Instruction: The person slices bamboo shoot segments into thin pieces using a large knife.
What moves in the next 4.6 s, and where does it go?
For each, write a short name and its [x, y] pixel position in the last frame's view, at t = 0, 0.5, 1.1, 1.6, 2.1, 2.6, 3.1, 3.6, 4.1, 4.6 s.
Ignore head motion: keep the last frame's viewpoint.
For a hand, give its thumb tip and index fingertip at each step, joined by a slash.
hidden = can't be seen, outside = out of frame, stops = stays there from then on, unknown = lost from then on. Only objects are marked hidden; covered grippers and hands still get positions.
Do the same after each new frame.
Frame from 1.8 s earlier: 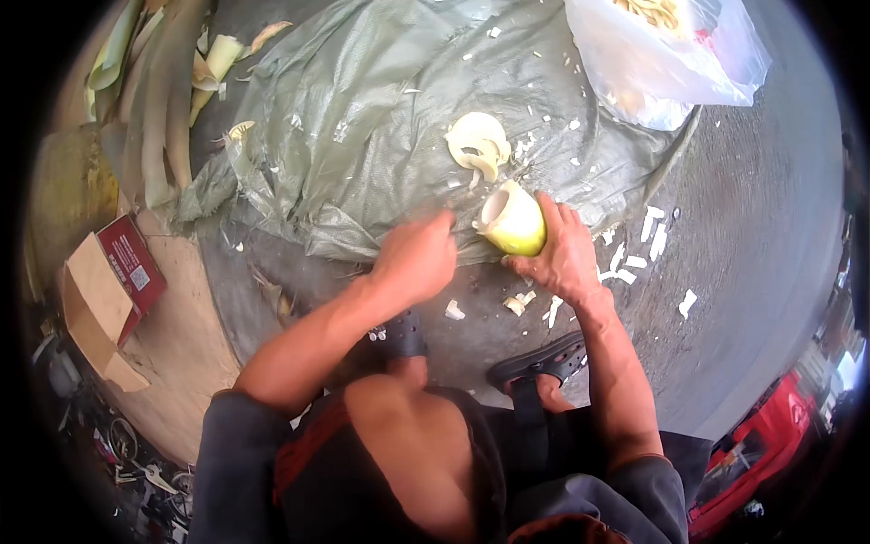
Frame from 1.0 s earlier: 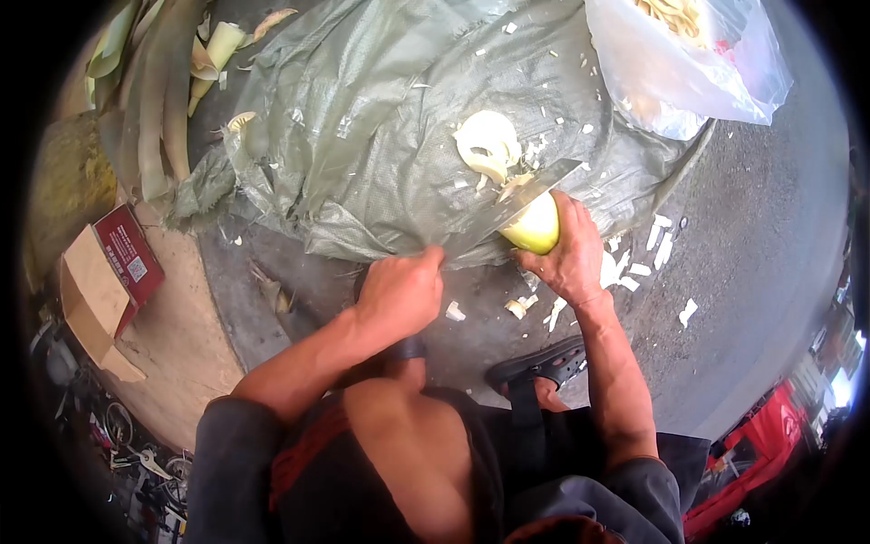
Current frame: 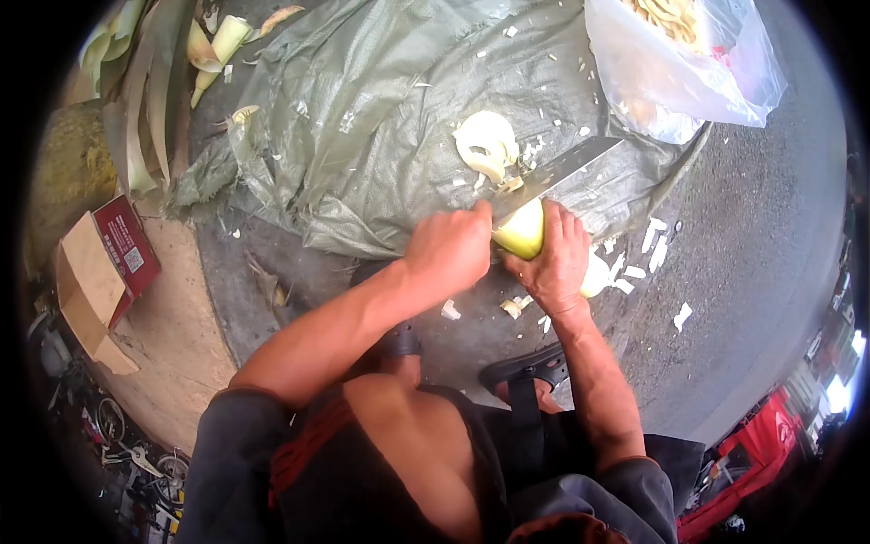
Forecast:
large steel cleaver: [538, 182] [470, 211] [496, 237] [542, 204] [537, 160] [463, 216] [518, 229] [556, 190] [519, 197] [476, 208]
yellow-green bamboo shoot segment: [526, 231] [536, 226] [539, 217] [542, 230] [530, 235] stops
left hand: [475, 234]/[472, 224] [439, 250]/[440, 238] [411, 290]/[412, 278] [472, 254]/[469, 242] [475, 209]/[471, 200] [431, 244]/[427, 233] [440, 283]/[440, 272] [484, 240]/[484, 228] [442, 242]/[443, 230] [438, 246]/[437, 231]
right hand: [512, 248]/[546, 200] [528, 263]/[558, 206] [525, 248]/[557, 195] [528, 250]/[556, 205] [523, 266]/[555, 205] [523, 257]/[556, 197] [518, 248]/[538, 203] [512, 246]/[550, 204] [508, 243]/[554, 201] [530, 266]/[561, 208]

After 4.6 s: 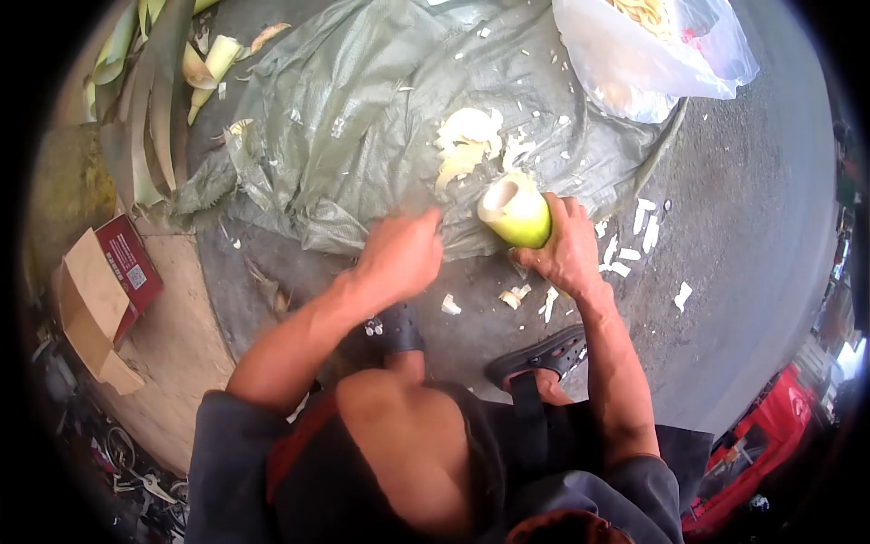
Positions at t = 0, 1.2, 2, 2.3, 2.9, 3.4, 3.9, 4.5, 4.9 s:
large steel cleaver: [465, 197] [520, 194] [513, 160] [502, 154] [479, 227] [512, 203] [522, 166] [470, 215] [491, 216]
left hand: [432, 236]/[430, 223] [461, 248]/[459, 237] [461, 216]/[456, 207] [449, 206]/[449, 189] [408, 289]/[408, 276] [448, 263]/[446, 251] [466, 211]/[462, 202] [413, 259]/[413, 249] [423, 276]/[422, 262]
right hand: [522, 251]/[547, 193] [510, 234]/[536, 188] [499, 238]/[539, 198] [512, 253]/[536, 193] [503, 239]/[522, 189] [503, 236]/[520, 195] [498, 247]/[525, 192] [523, 238]/[548, 177] [519, 234]/[540, 182]

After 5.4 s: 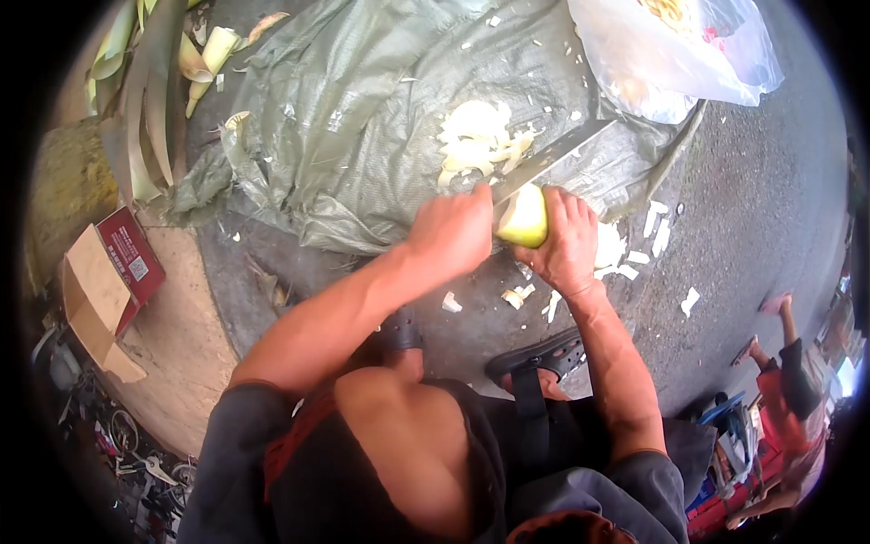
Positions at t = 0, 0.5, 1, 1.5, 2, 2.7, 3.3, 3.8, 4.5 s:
large steel cleaver: [536, 165] [501, 210] [508, 214] [538, 172] [484, 190] [498, 227] [546, 183] [515, 208] [528, 213]
yellow-green bamboo shoot segment: [527, 220] [538, 217] [537, 220] [528, 221] [541, 213] [546, 216] [544, 216] [542, 220] [536, 232]
left hand: [476, 220]/[473, 209] [437, 260]/[434, 249] [434, 272]/[433, 258] [475, 219]/[470, 210] [445, 234]/[441, 219] [423, 281]/[424, 270] [479, 235]/[480, 225] [440, 258]/[441, 246] [461, 265]/[458, 252]
right hand: [520, 241]/[546, 186] [529, 250]/[553, 193] [519, 239]/[553, 190] [519, 243]/[549, 193] [537, 248]/[565, 186] [531, 236]/[559, 184] [525, 235]/[561, 186] [532, 252]/[559, 188] [519, 246]/[543, 204]

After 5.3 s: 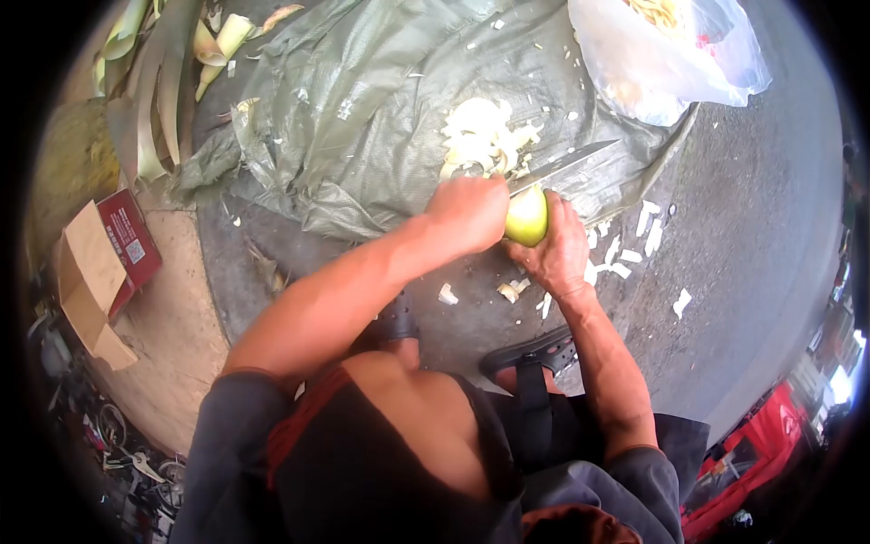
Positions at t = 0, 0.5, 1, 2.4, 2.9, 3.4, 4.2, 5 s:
large steel cleaver: [546, 169] [528, 155] [495, 176] [557, 191] [563, 168] [523, 152] [498, 209] [544, 155]
yellow-green bamboo shoot segment: [529, 219] [524, 218] [545, 211] [544, 224] [540, 225] [541, 224] [533, 211] [523, 214]
left hand: [484, 208]/[485, 198] [485, 192]/[484, 185] [451, 212]/[452, 197] [493, 237]/[491, 223] [508, 205]/[502, 196] [464, 195]/[464, 184] [424, 259]/[425, 251] [482, 195]/[479, 186]
right hand: [513, 240]/[548, 191] [517, 253]/[551, 191] [544, 243]/[574, 194] [526, 240]/[566, 197] [515, 241]/[563, 207] [530, 257]/[562, 207] [520, 232]/[547, 185] [509, 238]/[548, 192]

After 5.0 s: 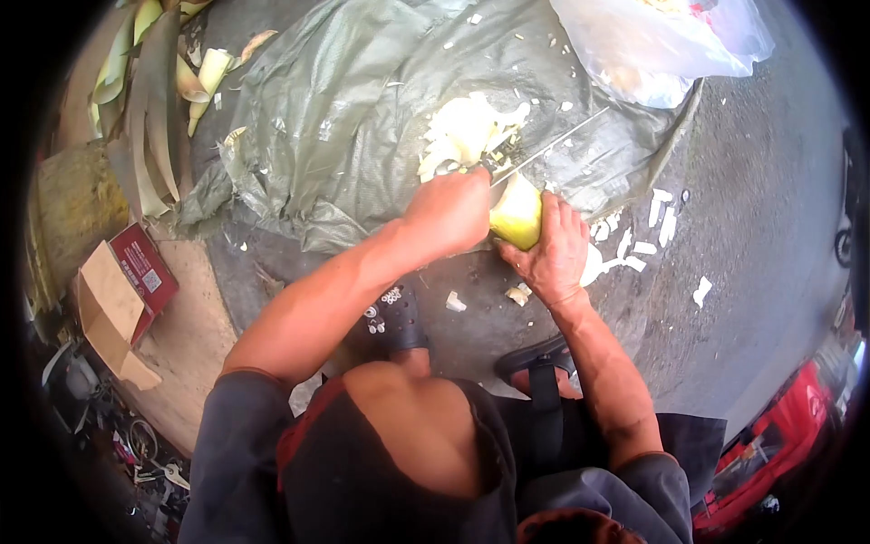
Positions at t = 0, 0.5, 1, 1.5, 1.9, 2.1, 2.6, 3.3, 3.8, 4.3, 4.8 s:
large steel cleaver: [536, 154] [469, 193] [478, 239] [514, 218] [502, 196] [531, 163] [498, 160] [492, 237] [547, 185] [564, 160] [420, 139]
yellow-green bamboo shoot segment: [521, 218] [520, 227] [523, 219] [522, 223] [515, 221] [515, 221] [519, 229] [534, 214] [537, 215] [538, 216] [577, 184]
left hand: [473, 203]/[471, 193] [437, 227]/[437, 212] [404, 297]/[399, 284] [444, 274]/[441, 263] [461, 226]/[458, 216] [471, 217]/[469, 206] [448, 216]/[446, 199] [421, 293]/[420, 282] [483, 245]/[480, 232] [500, 209]/[495, 198] [399, 203]/[397, 204]
right hand: [508, 243]/[544, 193] [518, 266]/[541, 203] [510, 243]/[541, 183] [511, 246]/[528, 203] [508, 243]/[537, 190] [507, 244]/[536, 191] [529, 265]/[539, 194] [525, 236]/[552, 181] [524, 233]/[552, 188] [522, 237]/[557, 185] [564, 213]/[600, 161]

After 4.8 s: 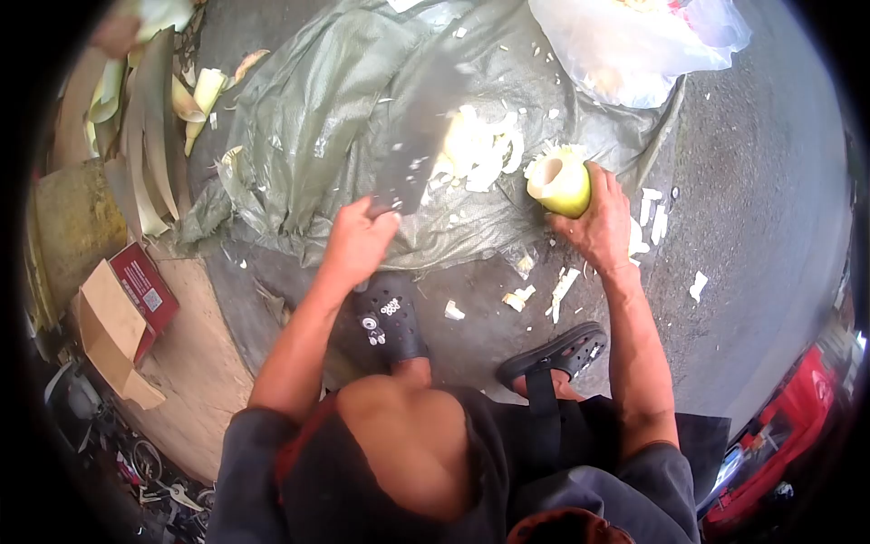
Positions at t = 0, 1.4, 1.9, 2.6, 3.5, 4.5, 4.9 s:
large steel cleaver: [412, 152] [426, 156] outside [443, 114] [483, 205] [461, 212] [468, 218]
yellow-green bamboo shoot segment: [565, 188] [632, 135] [632, 135] [571, 165] [505, 200] [507, 191] [509, 194]
pile of pale bamboo shoot slices: [476, 147] [474, 102] outside hidden hidden hidden hidden
left hand: [394, 216]/[393, 217] [413, 215]/[408, 223] [546, 20]/[537, 23] [419, 193]/[413, 198] [406, 260]/[412, 242] [394, 274]/[400, 257] [396, 280]/[401, 261]
right hand: [556, 217]/[588, 164] [438, 117]/[505, 74] [652, 63]/[679, 47] [563, 204]/[589, 156] [499, 234]/[520, 181] [502, 221]/[536, 152] [505, 223]/[535, 163]

